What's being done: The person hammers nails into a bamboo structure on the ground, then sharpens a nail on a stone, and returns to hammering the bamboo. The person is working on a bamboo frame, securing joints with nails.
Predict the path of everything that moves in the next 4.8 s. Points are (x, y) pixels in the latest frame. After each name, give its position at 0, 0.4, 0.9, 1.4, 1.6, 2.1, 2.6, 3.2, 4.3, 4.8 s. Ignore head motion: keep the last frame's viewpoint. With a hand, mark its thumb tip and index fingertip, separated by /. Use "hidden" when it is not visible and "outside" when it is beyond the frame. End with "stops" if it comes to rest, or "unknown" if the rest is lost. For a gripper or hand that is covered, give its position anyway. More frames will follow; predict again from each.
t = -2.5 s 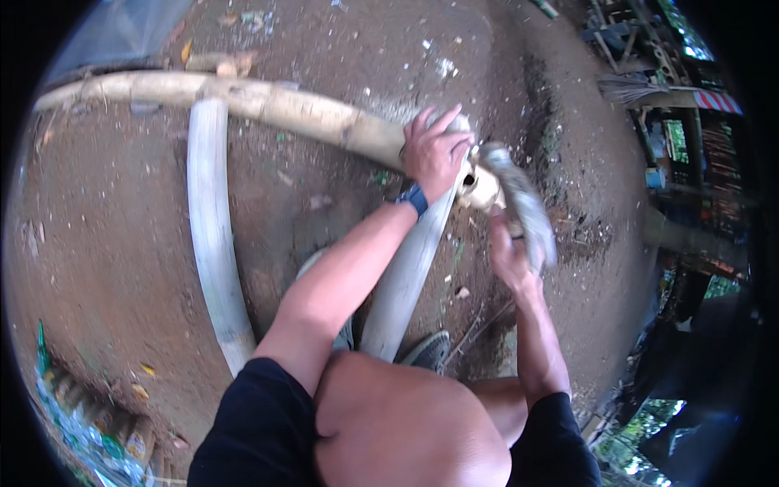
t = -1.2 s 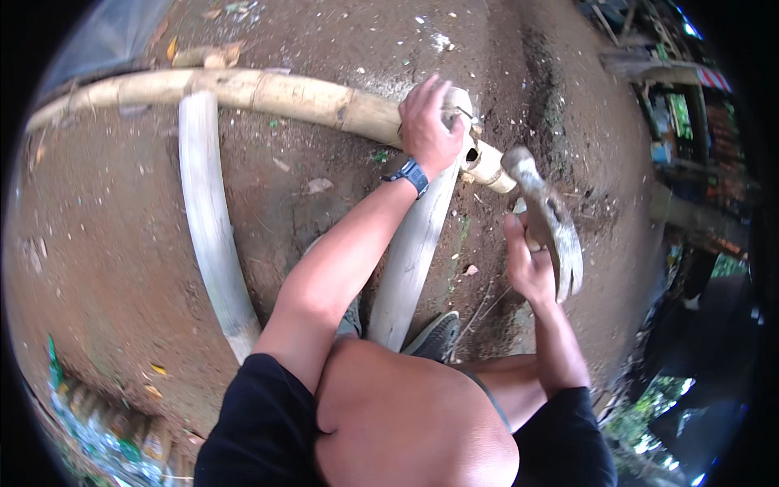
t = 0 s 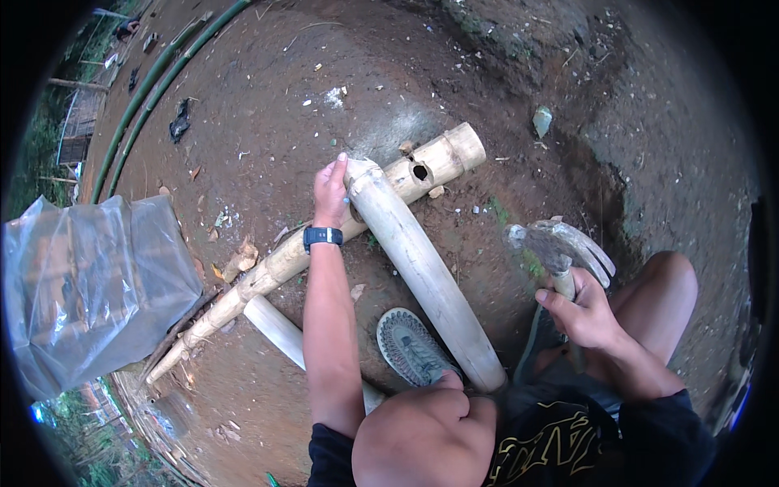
claw hammer: (564, 278) (554, 264) (621, 373) hidden hidden hidden hidden hidden hidden hidden
short notched bamboo pole with nail: (420, 265) (424, 267) (391, 272) hidden hidden hidden hidden hidden hidden hidden
left hand: (339, 157)/(353, 161) (455, 309)/(436, 291) (440, 329)/(428, 288) unknown
right hand: (541, 292)/(555, 299) (534, 284)/(550, 290) (586, 379)/(592, 391) unknown

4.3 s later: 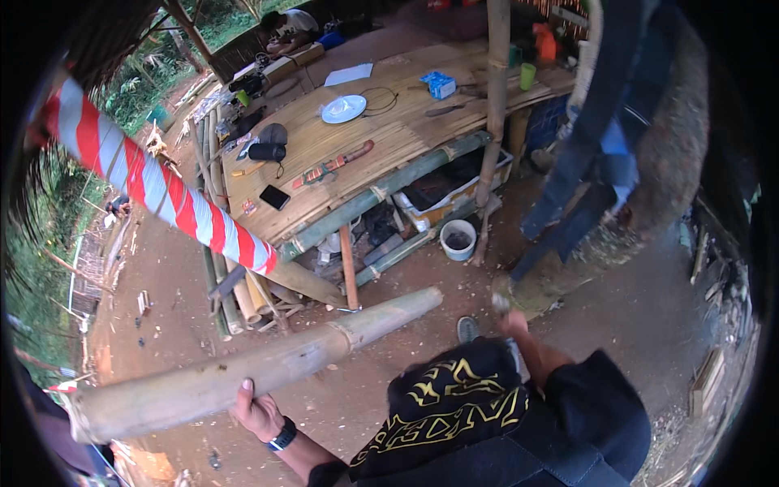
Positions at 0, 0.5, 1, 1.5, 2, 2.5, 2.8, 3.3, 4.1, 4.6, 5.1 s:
claw hammer: (508, 319) (408, 165) (398, 152) stops
short notched bamboo pole with nail: (268, 365) (287, 319) (266, 264) (346, 116) (343, 85) (308, 89) (286, 60) (280, 42) (301, 46) (343, 19) (346, 30)
left hand: (234, 390)/(215, 372) (204, 360)/(198, 351) (170, 297)/(163, 298) (199, 186)/(201, 186) (249, 132)/(256, 134) (259, 89)/(261, 94) (239, 56)/(242, 59) (225, 45)/(233, 44) (236, 80)/(246, 77) (212, 91)/(218, 90) (215, 90)/(221, 90)
right hand: (491, 321)/(498, 321) (412, 178)/(417, 172) (426, 183)/(430, 190) (428, 92)/(402, 98) (452, 43)/(438, 54) (463, 26)/(451, 28) (458, 13)/(444, 14) outside outside outside/(414, 1) (426, 2)/(416, 11)

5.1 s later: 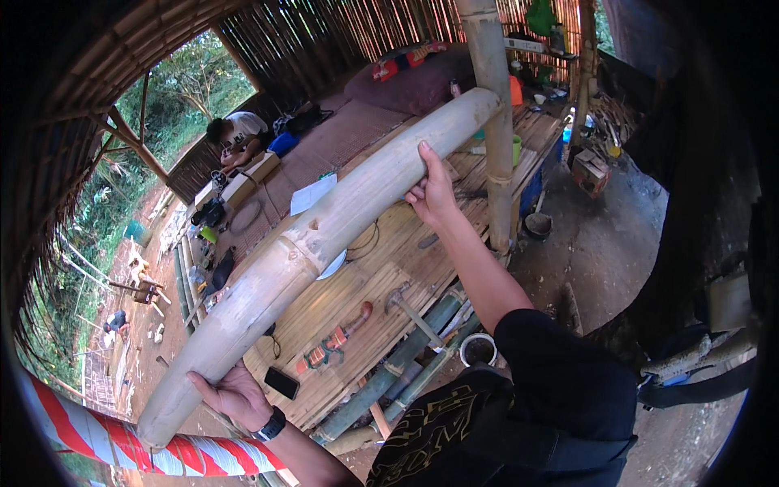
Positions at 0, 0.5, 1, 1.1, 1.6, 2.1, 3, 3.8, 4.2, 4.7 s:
short notched bamboo pole with nail: (319, 234) (307, 221) (311, 224) (301, 235) (265, 257) (271, 248) (305, 220) (255, 264) (264, 271) (272, 273)
left hand: (184, 373)/(188, 347) (179, 369)/(184, 342) (182, 373)/(187, 345) (183, 373)/(187, 345) (179, 358)/(187, 328) (180, 354)/(185, 326) (174, 362)/(180, 333) (192, 350)/(194, 323) (209, 356)/(204, 325) (219, 359)/(207, 331)
right hand: (423, 136)/(409, 152) (419, 112)/(405, 130) (423, 123)/(408, 136) (422, 123)/(408, 133) (423, 111)/(406, 120) (418, 115)/(404, 124) (417, 117)/(406, 133) (435, 112)/(420, 115) (442, 114)/(424, 115) (449, 115)/(427, 118)

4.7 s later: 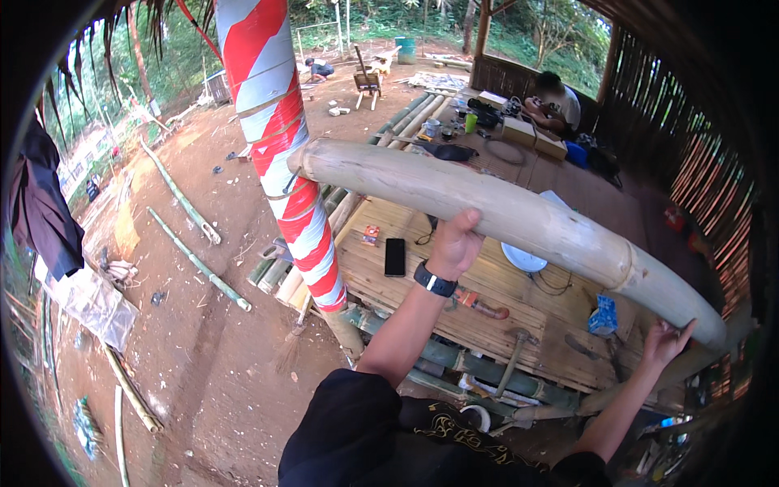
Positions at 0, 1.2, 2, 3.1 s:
short notched bamboo pole with nail: (554, 231) (506, 257) (520, 254) (486, 241)
left hand: (473, 211)/(477, 183) (526, 264)/(540, 234) (525, 263)/(539, 247) (503, 263)/(516, 249)
right hand: (692, 322)/(686, 305) (642, 292)/(640, 266) (631, 298)/(612, 271) (614, 273)/(617, 253)

